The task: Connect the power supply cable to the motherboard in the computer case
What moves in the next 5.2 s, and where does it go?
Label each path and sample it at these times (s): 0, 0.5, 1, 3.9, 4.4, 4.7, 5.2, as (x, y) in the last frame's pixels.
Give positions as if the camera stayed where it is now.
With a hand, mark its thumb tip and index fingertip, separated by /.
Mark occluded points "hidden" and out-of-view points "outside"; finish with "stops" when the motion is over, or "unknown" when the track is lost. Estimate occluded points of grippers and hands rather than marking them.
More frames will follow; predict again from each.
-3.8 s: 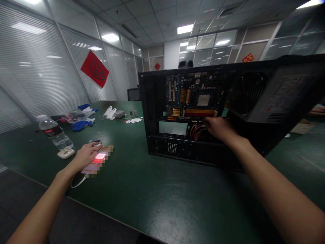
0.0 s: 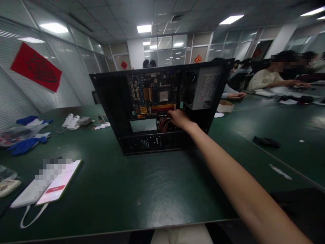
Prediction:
black open computer case: (161, 108) (161, 108) (161, 108) hidden hidden (151, 121) (159, 105)
multicolored power supply cable bundle: (165, 123) (165, 122) (169, 119) hidden hidden hidden (174, 113)
right hand: (169, 116)/(168, 116) (171, 116)/(168, 116) (173, 117)/(175, 119) unknown

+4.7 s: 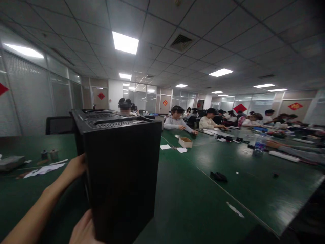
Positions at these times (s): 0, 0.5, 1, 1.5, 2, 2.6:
black open computer case: (118, 173) (130, 154) (130, 153) (126, 157) (123, 161) (125, 161)
right hand: outside/(86, 222) (151, 186)/(148, 176) (161, 174)/(162, 172) (161, 175)/(166, 177) (163, 176)/(169, 181) (164, 176)/(169, 181)

